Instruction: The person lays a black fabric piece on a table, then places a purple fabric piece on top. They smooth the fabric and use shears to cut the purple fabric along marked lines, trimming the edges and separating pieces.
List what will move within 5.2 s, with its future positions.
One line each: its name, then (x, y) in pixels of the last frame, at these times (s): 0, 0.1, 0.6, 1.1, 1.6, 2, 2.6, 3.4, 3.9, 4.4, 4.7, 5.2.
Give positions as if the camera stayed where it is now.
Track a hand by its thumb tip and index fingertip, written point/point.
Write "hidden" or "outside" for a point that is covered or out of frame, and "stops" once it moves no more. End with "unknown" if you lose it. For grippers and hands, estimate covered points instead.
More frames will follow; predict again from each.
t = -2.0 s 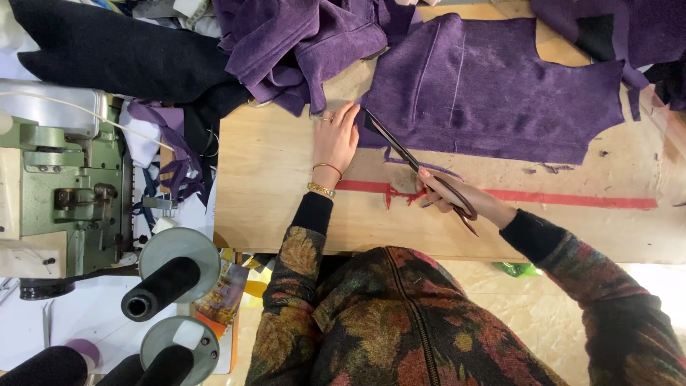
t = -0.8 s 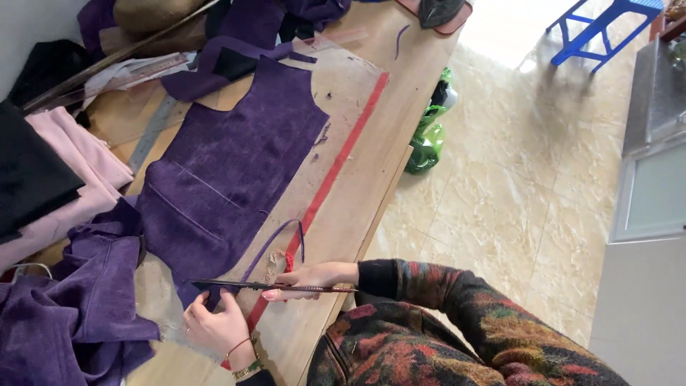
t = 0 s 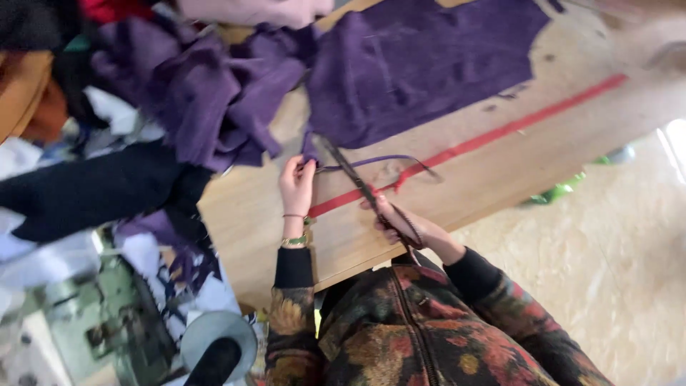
large metal shears: (367, 193) (361, 191) (331, 191) (326, 188) (326, 189) (325, 189) (332, 194) (536, 112) (627, 65) (606, 26) (602, 28) (627, 22)
purple bodice panel: (418, 64) (418, 64) (418, 64) (418, 64) (418, 64) (418, 64) (418, 64) (418, 64) (418, 64) (418, 64) (425, 60) (423, 43)
purple offcut with thin tail: (310, 150) (309, 153) (312, 154) (311, 154) (313, 157) (313, 157) (314, 156) (293, 180) stops
left hand: (311, 162)/(305, 159) (307, 161)/(304, 157) (306, 160)/(305, 160) (304, 161)/(303, 161) (305, 164)/(304, 164) (305, 164)/(304, 164) (307, 165)/(305, 163) (418, 143)/(399, 119) (533, 101)/(529, 64) (476, 112)/(480, 83) (435, 118)/(447, 105) (418, 57)/(410, 64)
right hand: (375, 194)/(365, 212) (372, 190)/(359, 212) (344, 190)/(326, 205) (332, 184)/(322, 200) (330, 183)/(324, 200) (330, 185)/(325, 204) (336, 187)/(333, 205) (512, 144)/(524, 130) (602, 94)/(618, 84) (598, 64)/(611, 32) (595, 63)/(607, 33) (520, 66)/(522, 19)

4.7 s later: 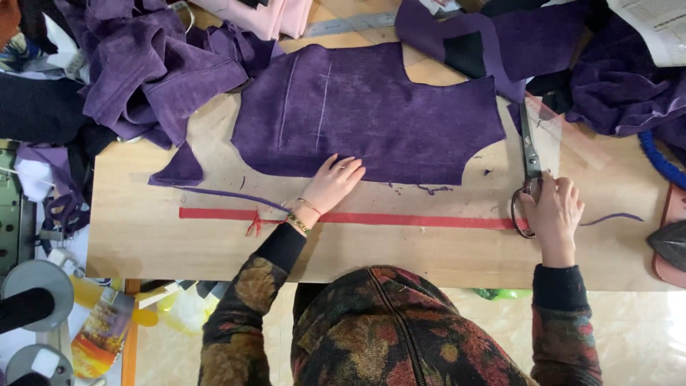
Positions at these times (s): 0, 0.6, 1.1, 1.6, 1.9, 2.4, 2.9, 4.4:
purple bodice panel: (364, 118) (365, 102) (355, 93) outside (284, 15) (284, 15) (284, 15) hidden
long purple piece with black backing: hidden (365, 154) (365, 154) (365, 154) (365, 154) (365, 154) (365, 154) (313, 170)
left hand: (350, 176)/(364, 170) (349, 114)/(340, 117) (288, 137)/(286, 124) (277, 19)/outside (301, 57)/(292, 25) (315, 205)/(299, 187) (240, 204)/(239, 204) (222, 125)/(214, 121)
right hand: (521, 195)/(545, 172) (437, 166)/(454, 124) (467, 105)/(464, 90) outside (501, 42)/(527, 4) (430, 193)/(444, 181) (515, 188)/(514, 191) (428, 196)/(426, 192)

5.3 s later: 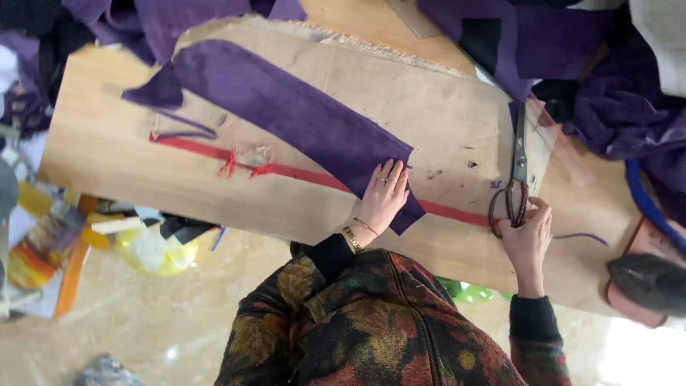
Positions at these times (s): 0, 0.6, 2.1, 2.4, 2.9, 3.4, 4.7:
large metal shears: (519, 172) (532, 200) (458, 180) (459, 178) (443, 166) (443, 166) (535, 186)
left hand: (408, 189)/(406, 168) (402, 176)/(402, 174) (402, 177)/(401, 179) (403, 179)/(402, 180) (403, 179)/(403, 180) (403, 179)/(403, 180) (380, 154)/(379, 143)
right hand: (509, 225)/(531, 201) (523, 236)/(529, 209) (469, 189)/(449, 184) (467, 185)/(450, 179) (452, 172)/(434, 169) (446, 171)/(433, 169) (529, 211)/(550, 190)

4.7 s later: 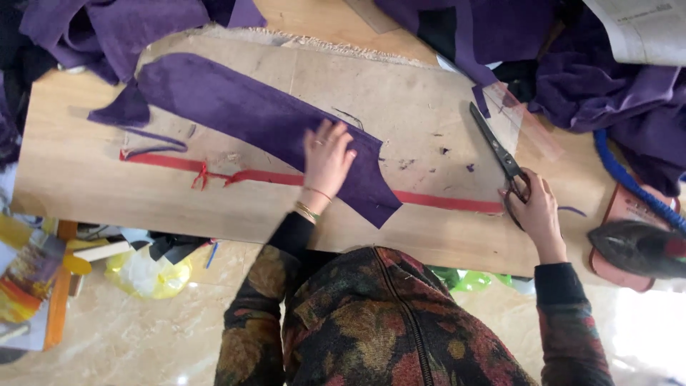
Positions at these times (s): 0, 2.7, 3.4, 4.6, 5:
large metal shears: (508, 166) hidden (482, 171) (482, 171) hidden
long purple piece with black backing: (268, 118) (95, 92) stops
long purple piece with black backing: (466, 30) (359, 93) (332, 127) (373, 126) (373, 123)
left hand: (353, 150)/(350, 139) (266, 111)/(259, 70) (287, 119)/(289, 107) (166, 103)/(153, 102) (162, 99)/(111, 62)
right hand: (505, 191)/(522, 168) (362, 117)/(364, 101) (357, 141)/(365, 136) (475, 120)/(484, 121) (468, 141)/(486, 130)

